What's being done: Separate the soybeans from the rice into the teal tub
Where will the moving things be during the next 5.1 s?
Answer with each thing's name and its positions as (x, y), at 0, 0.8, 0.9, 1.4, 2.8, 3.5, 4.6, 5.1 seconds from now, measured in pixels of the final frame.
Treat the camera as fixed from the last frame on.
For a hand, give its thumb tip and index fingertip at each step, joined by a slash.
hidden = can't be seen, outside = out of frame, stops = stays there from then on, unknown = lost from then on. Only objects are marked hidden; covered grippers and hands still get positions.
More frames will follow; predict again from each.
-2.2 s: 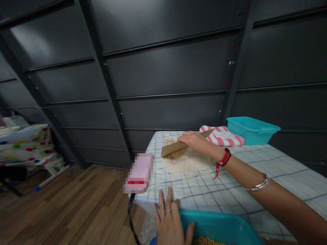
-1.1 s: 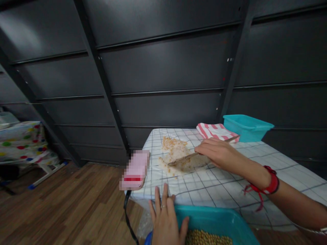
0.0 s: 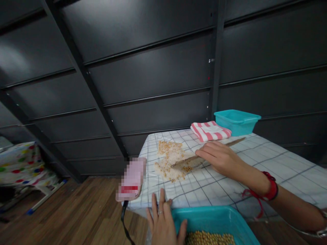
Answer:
brown cardboard piece: (204, 156) (210, 168) (211, 169) (210, 166) (210, 171) (212, 176) (212, 184) (215, 179)
right hand: (206, 154)/(195, 155) (217, 171)/(206, 171) (218, 171)/(207, 172) (216, 167)/(205, 169) (215, 174)/(206, 175) (217, 179)/(208, 181) (229, 195)/(214, 198) (222, 182)/(216, 188)

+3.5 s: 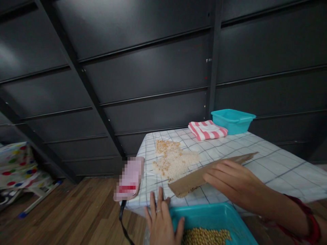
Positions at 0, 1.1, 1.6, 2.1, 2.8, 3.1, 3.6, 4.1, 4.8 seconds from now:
brown cardboard piece: (209, 176) (210, 184) (212, 179) (214, 180) (218, 182) (220, 181) (220, 185) stops
right hand: (215, 179)/(205, 181) (226, 194)/(211, 198) (219, 182)/(213, 187) unknown

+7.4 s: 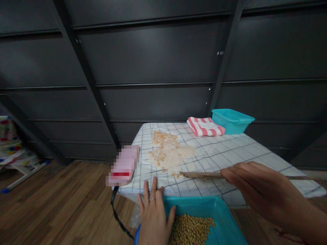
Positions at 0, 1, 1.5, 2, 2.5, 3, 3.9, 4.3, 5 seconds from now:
brown cardboard piece: (237, 176) (239, 183) (239, 180) (238, 179) (233, 177) (231, 179) (225, 181) (224, 180) (222, 182)
right hand: (234, 179)/(223, 182) (255, 189)/(229, 191) (240, 181)/(227, 184) (241, 185)/(226, 185) (233, 180)/(222, 184) (234, 182)/(219, 184) (235, 190)/(214, 188) (229, 188)/(211, 191) (232, 185)/(217, 193)

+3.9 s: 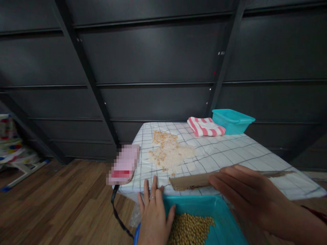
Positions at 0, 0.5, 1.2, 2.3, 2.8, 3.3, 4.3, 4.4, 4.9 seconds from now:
brown cardboard piece: (224, 180) (223, 179) (221, 181) hidden (218, 169) (213, 170) (218, 187) (224, 178) (216, 158)

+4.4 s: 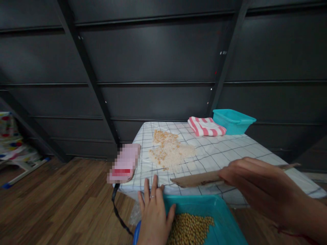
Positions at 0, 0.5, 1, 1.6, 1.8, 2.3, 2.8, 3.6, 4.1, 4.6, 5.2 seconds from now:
brown cardboard piece: (229, 176) (220, 157) (218, 162) (222, 146) (223, 148) (225, 151) (228, 153) (234, 164) (238, 175) (234, 171) (225, 149)
right hand: (232, 180)/(226, 188) (218, 155)/(208, 154) (228, 168)/(216, 170) (228, 142)/(217, 143) (228, 144)/(217, 145) (229, 146)/(218, 147) (231, 150)/(219, 151) (240, 164)/(226, 165) (244, 178)/(237, 185) (244, 177)/(236, 181) (229, 145)/(216, 146)

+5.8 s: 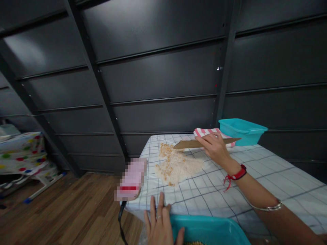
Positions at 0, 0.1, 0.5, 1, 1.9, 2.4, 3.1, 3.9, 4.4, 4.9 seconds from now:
brown cardboard piece: (205, 143) (204, 145) (190, 156) (179, 155) (157, 166) (154, 164) (168, 165) (189, 174) stops
left hand: (174, 226)/(169, 208) (174, 227)/(170, 209) (172, 228)/(168, 210) (164, 227)/(161, 211) (160, 227)/(159, 209) (156, 228)/(156, 210) (159, 224)/(159, 208) (165, 224)/(163, 209) stops
right hand: (205, 143)/(193, 138) (205, 145)/(192, 140) (193, 154)/(181, 153) (184, 153)/(172, 153) (165, 159)/(159, 162) (162, 155)/(157, 161) (182, 156)/(172, 163) (200, 173)/(187, 174) (194, 177)/(188, 177) (198, 178)/(190, 179)

